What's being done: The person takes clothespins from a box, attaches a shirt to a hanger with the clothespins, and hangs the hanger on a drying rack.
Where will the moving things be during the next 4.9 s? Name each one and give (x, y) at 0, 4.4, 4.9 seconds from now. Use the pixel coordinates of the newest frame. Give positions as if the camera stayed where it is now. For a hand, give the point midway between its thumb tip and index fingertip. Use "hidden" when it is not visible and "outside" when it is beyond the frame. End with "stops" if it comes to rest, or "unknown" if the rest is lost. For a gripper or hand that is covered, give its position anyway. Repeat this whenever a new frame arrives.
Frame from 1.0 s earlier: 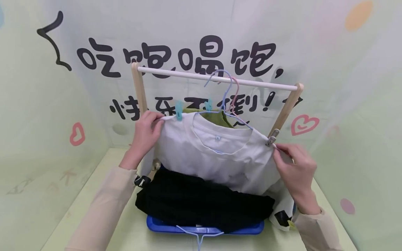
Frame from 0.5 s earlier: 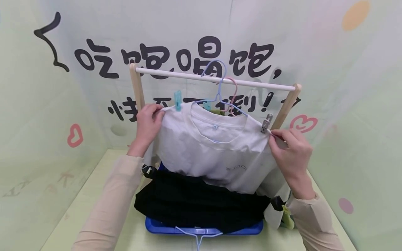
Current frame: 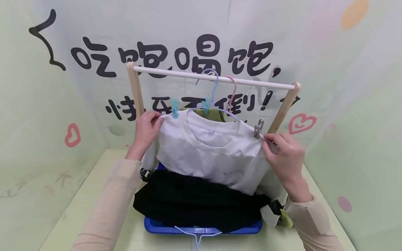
left hand: (156, 117) (149, 212) (149, 200)

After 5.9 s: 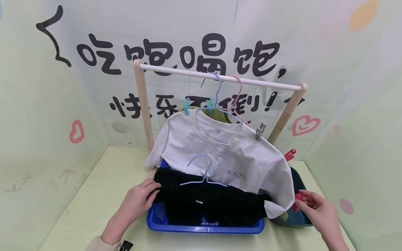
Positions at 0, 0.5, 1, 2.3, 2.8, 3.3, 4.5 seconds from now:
red clothespin: (298, 202) (282, 196) (225, 192) (169, 180) (168, 182) (167, 184) (167, 185)
right hand: (291, 196) (275, 192) (220, 190) (161, 178) (160, 180) (159, 183) (240, 202)

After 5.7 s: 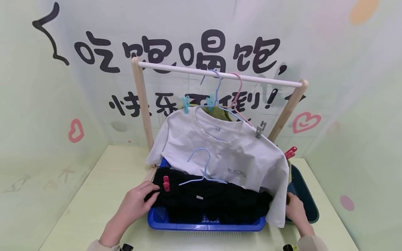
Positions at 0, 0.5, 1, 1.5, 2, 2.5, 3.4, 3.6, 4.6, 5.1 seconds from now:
red clothespin: (166, 183) (166, 183) (166, 183) (166, 183) (166, 183) (166, 183) (166, 183) (166, 183) (166, 183) (161, 192)
translucent gray clothespin: hidden hidden hidden (292, 202) (297, 211) (271, 205) (245, 189) (242, 190) (244, 191) (246, 195)

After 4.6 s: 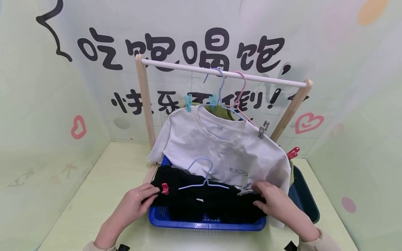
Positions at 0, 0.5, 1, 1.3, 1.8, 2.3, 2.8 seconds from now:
black T-shirt on a blue hanger: (207, 201) (207, 202) (208, 196) (209, 186) (209, 164) (208, 159) hidden
red clothespin: (165, 188) (163, 191) (160, 169) (159, 141) (165, 97) (169, 91) hidden
translucent gray clothespin: (246, 190) (248, 194) (254, 182) (256, 161) (259, 121) (252, 110) hidden
left hand: (154, 194) (154, 192) (149, 171) (146, 147) (149, 106) (153, 101) unknown
right hand: (247, 196) (251, 199) (258, 188) (264, 173) (267, 136) (261, 125) unknown

